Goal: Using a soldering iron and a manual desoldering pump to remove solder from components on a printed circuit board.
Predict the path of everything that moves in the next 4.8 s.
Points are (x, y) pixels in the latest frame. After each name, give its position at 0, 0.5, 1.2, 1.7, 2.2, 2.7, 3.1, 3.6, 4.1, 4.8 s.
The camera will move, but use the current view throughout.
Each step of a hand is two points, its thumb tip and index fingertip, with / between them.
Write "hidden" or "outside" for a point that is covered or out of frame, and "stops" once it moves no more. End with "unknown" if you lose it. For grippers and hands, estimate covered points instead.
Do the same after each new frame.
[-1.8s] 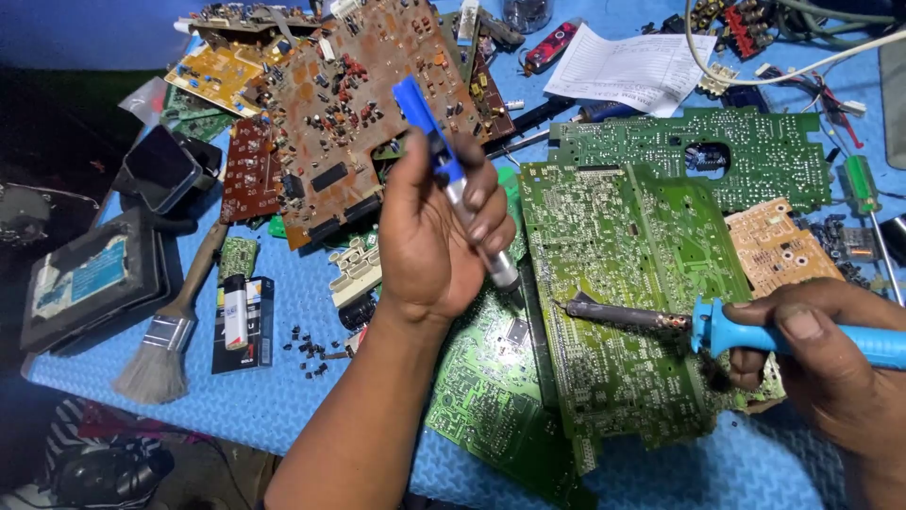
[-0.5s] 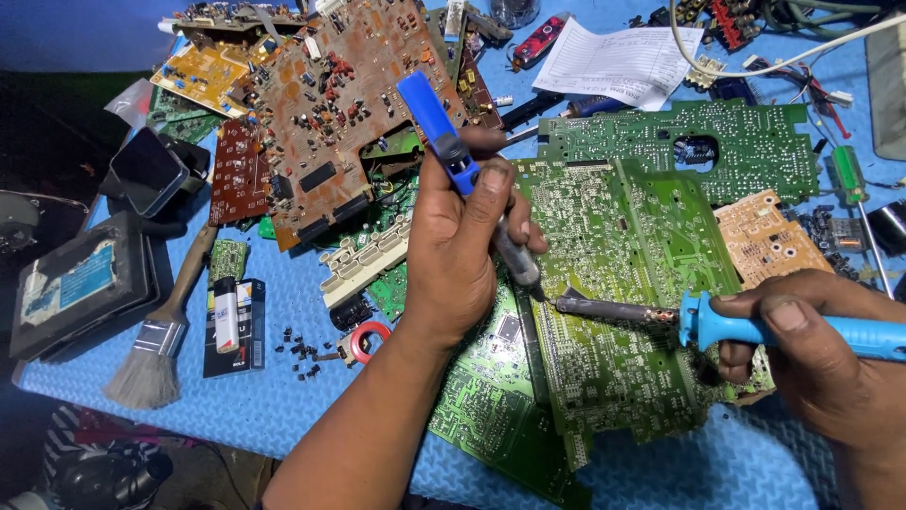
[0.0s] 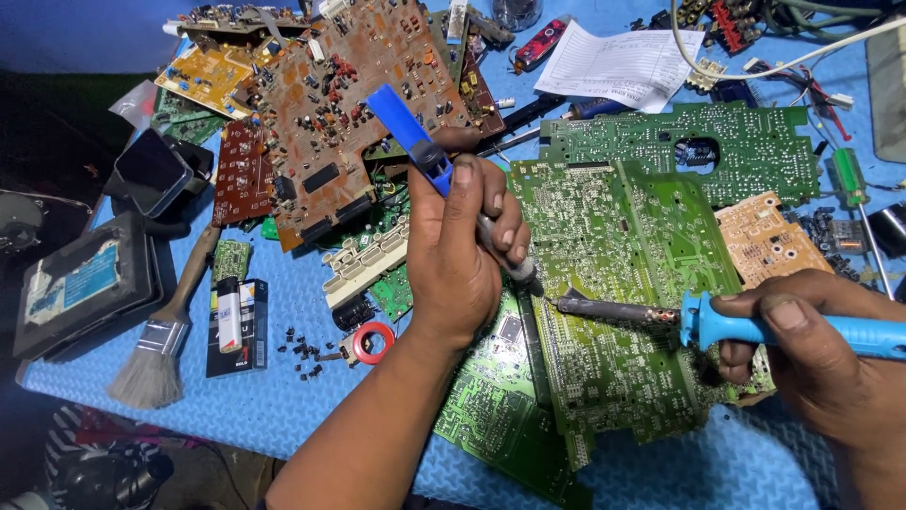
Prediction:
blue and silver desoldering pump: (454, 191) (452, 190) (441, 168) (442, 167) (461, 172) (484, 175) (497, 179) (509, 185) (550, 198) (436, 162)
left hand: (467, 170)/(472, 148) (472, 167)/(473, 148) (422, 149)/(429, 96) (424, 154)/(437, 99) (444, 159)/(454, 97) (469, 171)/(501, 110) (479, 180)/(504, 103) (503, 196)/(525, 112) (559, 216)/(586, 132) (413, 143)/(448, 95)
right hand: (770, 303)/(736, 300) (762, 307)/(730, 309) (778, 287)/(732, 295) (771, 289)/(731, 300) (764, 294)/(734, 296) (763, 297)/(727, 301) (764, 296)/(730, 302) (763, 297)/(729, 302) (764, 296)/(742, 306) (791, 272)/(741, 289)

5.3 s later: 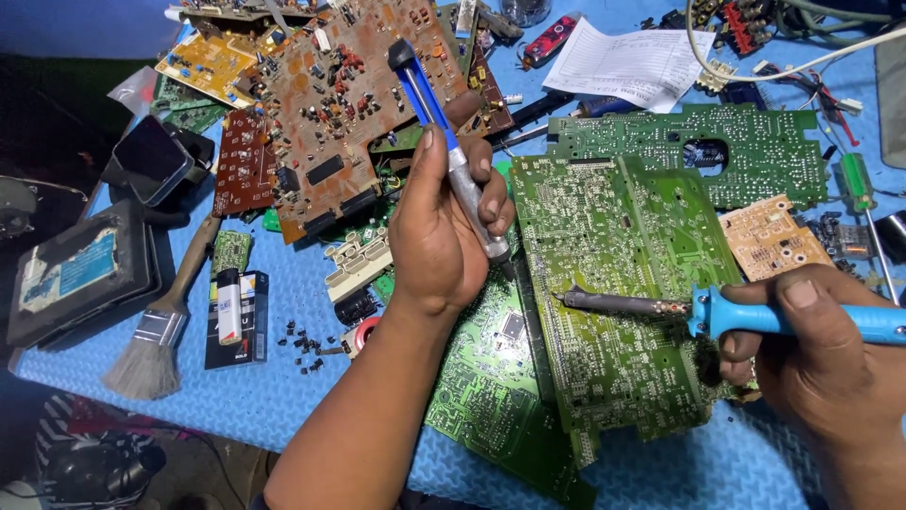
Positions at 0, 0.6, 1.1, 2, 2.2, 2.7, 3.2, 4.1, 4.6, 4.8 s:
blue and silver desoldering pump: (454, 156) (457, 158) (459, 158) (424, 188) (420, 175) (482, 170) (494, 168) (610, 174) (475, 151) (446, 150)
soldering iron with blue handle: (713, 312) (711, 313) (710, 315) (707, 319) (707, 319) (706, 319) (707, 317) (706, 318) (738, 304) (725, 306)
left hand: (435, 138)/(475, 100) (438, 140)/(480, 102) (438, 141)/(482, 104) (400, 144)/(436, 192) (375, 133)/(438, 148) (479, 157)/(493, 89) (488, 161)/(503, 88) (610, 200)/(632, 120) (450, 131)/(491, 79) (424, 127)/(462, 81)
right hand: (786, 280)/(737, 294) (781, 282)/(735, 296) (776, 294)/(741, 304) (776, 297)/(739, 309) (776, 298)/(736, 305) (774, 298)/(734, 299) (776, 295)/(734, 304) (773, 295)/(733, 304) (824, 269)/(764, 281) (804, 272)/(749, 285)

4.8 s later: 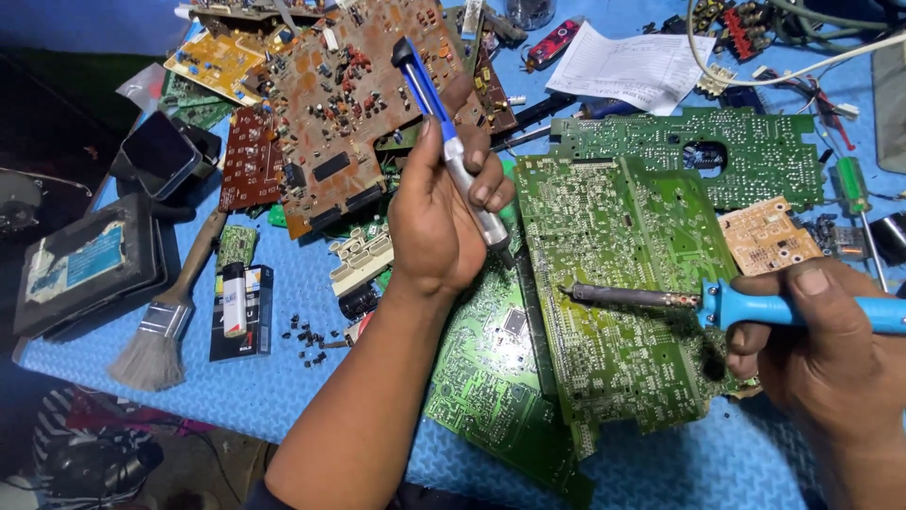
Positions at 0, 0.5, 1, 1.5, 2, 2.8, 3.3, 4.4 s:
blue and silver desoldering pump: (452, 147) (460, 152) (462, 151) (433, 145) (410, 174) (457, 158) (475, 168) (466, 156)
soldering iron with blue handle: (722, 305) (712, 307) (708, 310) (705, 314) (708, 314) (708, 312) (705, 314) (726, 301)
left hand: (431, 125)/(468, 80) (441, 129)/(480, 88) (442, 134)/(472, 86) (410, 126)/(448, 84) (373, 119)/(419, 204) (446, 138)/(481, 135) (485, 153)/(508, 141) (461, 148)/(498, 141)
right hand: (798, 271)/(745, 284) (783, 272)/(729, 285) (775, 283)/(736, 298) (772, 289)/(730, 298) (780, 287)/(732, 299) (778, 284)/(734, 294) (776, 286)/(732, 296) (812, 275)/(753, 283)

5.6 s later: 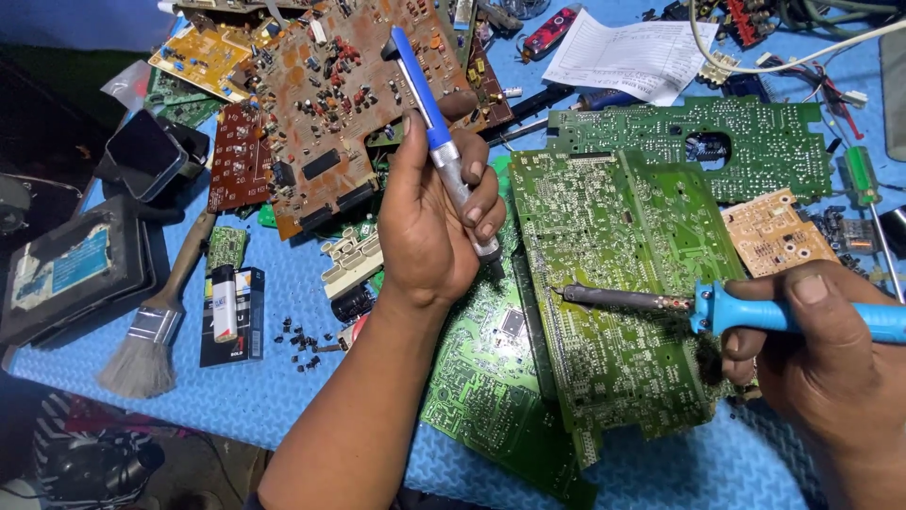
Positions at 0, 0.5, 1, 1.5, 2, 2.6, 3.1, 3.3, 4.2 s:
blue and silver desoldering pump: (443, 150) (445, 152) (446, 152) (447, 153) (448, 153) (448, 154) (452, 161) (434, 177) (458, 155)
left hand: (412, 124)/(474, 106) (416, 123)/(479, 107) (415, 124)/(481, 107) (416, 125)/(483, 108) (417, 123)/(484, 110) (419, 134)/(483, 107) (420, 146)/(477, 140) (344, 119)/(446, 196) (434, 132)/(489, 97)
right hand: (802, 277)/(741, 289) (809, 287)/(757, 299) (806, 286)/(750, 297) (804, 284)/(750, 299) (794, 284)/(742, 297) stops

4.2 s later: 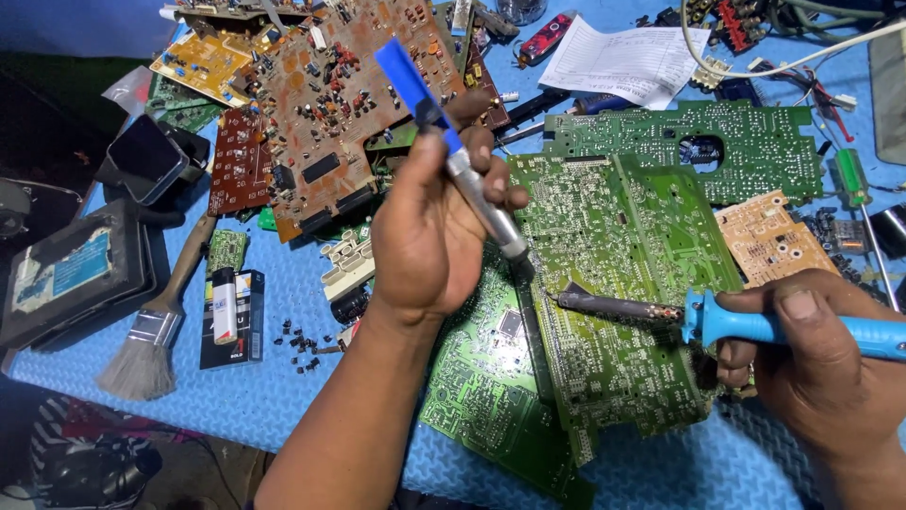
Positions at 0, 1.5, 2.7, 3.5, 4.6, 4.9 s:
blue and silver desoldering pump: (454, 157) (514, 170) (589, 155) (611, 179) (457, 152) (457, 152)
left hand: (431, 135)/(485, 100) (512, 181)/(521, 93) (589, 172)/(608, 87) (612, 203)/(633, 116) (435, 106)/(497, 99) (434, 106)/(499, 103)

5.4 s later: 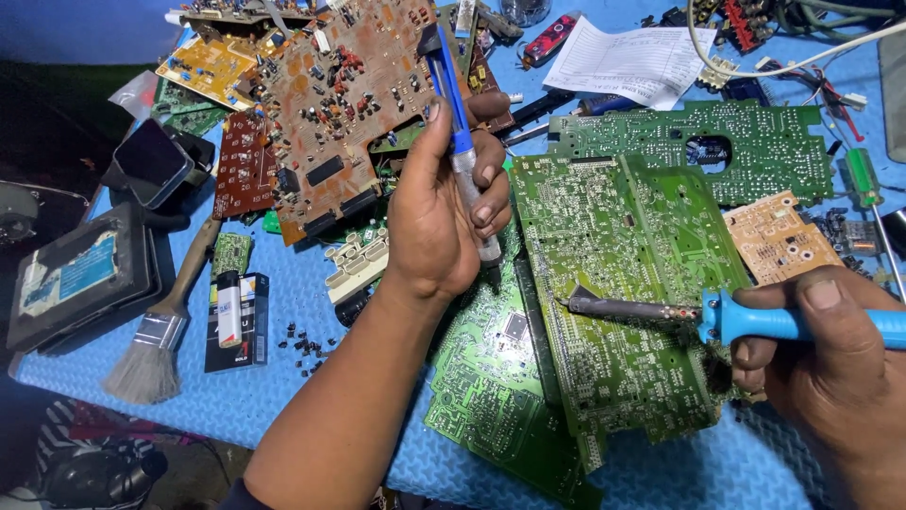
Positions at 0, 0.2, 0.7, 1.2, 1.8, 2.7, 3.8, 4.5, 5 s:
blue and silver desoldering pump: (462, 154) (461, 154) (461, 155) (477, 142) (438, 171) (536, 168) (577, 187) (466, 141) (468, 141)
left hand: (438, 108)/(504, 106) (436, 107)/(505, 105) (435, 109)/(501, 107) (458, 123)/(504, 80) (411, 118)/(448, 158) (527, 165)/(545, 81) (576, 212)/(599, 117) (441, 123)/(464, 51) (439, 118)/(467, 47)
right hand: (809, 281)/(753, 299) (806, 282)/(749, 297) (801, 282)/(747, 297) (799, 290)/(744, 301) (798, 291)/(739, 302) (793, 293)/(740, 302) (792, 294)/(739, 307) (805, 282)/(746, 293) (804, 280)/(745, 294)

